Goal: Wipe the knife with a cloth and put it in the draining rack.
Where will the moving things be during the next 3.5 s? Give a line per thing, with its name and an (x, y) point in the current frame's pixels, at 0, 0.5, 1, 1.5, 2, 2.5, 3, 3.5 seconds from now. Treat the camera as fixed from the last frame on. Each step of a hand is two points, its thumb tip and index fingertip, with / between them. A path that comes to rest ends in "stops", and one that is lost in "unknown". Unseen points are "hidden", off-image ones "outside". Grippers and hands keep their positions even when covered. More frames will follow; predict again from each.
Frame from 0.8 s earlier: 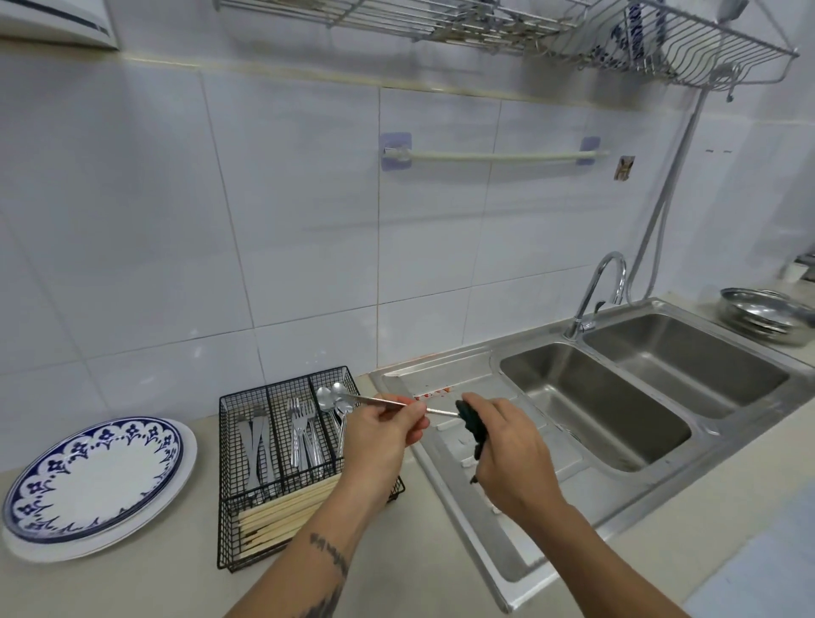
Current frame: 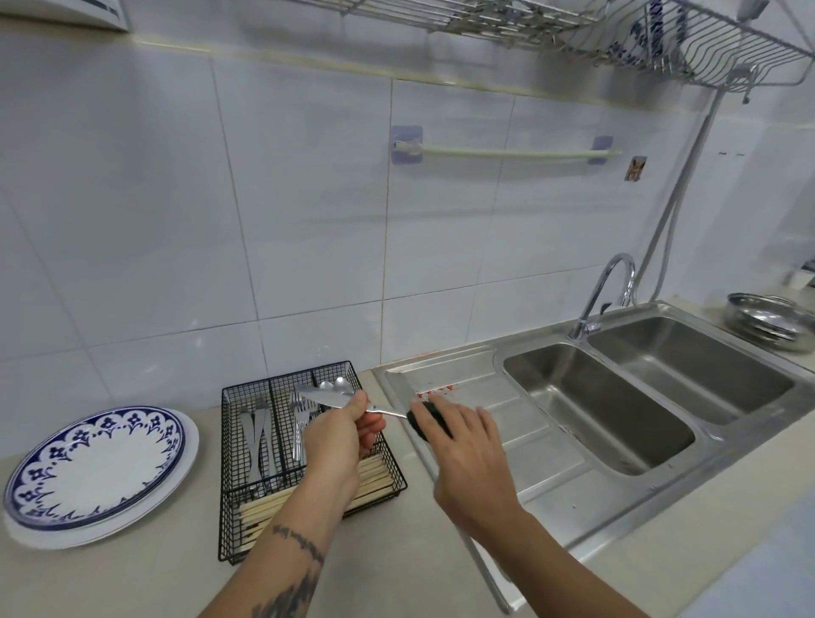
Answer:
silver table knife: (357, 405) (256, 441) (246, 421) (252, 437) hidden hidden hidden hidden
dark green cloth: (428, 419) (386, 428) (380, 444) (400, 442) (476, 474) (574, 452) (635, 457) (623, 416)
left hand: (365, 396)/(372, 402) (255, 415)/(266, 434) (252, 412)/(256, 426) (366, 423)/(373, 431) (484, 437)/(483, 445) (559, 428)/(570, 426) (625, 452)/(618, 443) (594, 398)/(606, 391)
right hand: (447, 472)/(417, 406) (412, 473)/(377, 414) (401, 465)/(368, 416) (417, 472)/(401, 406) (500, 497)/(513, 415) (600, 445)/(604, 448) (643, 431)/(634, 428) (639, 394)/(636, 391)

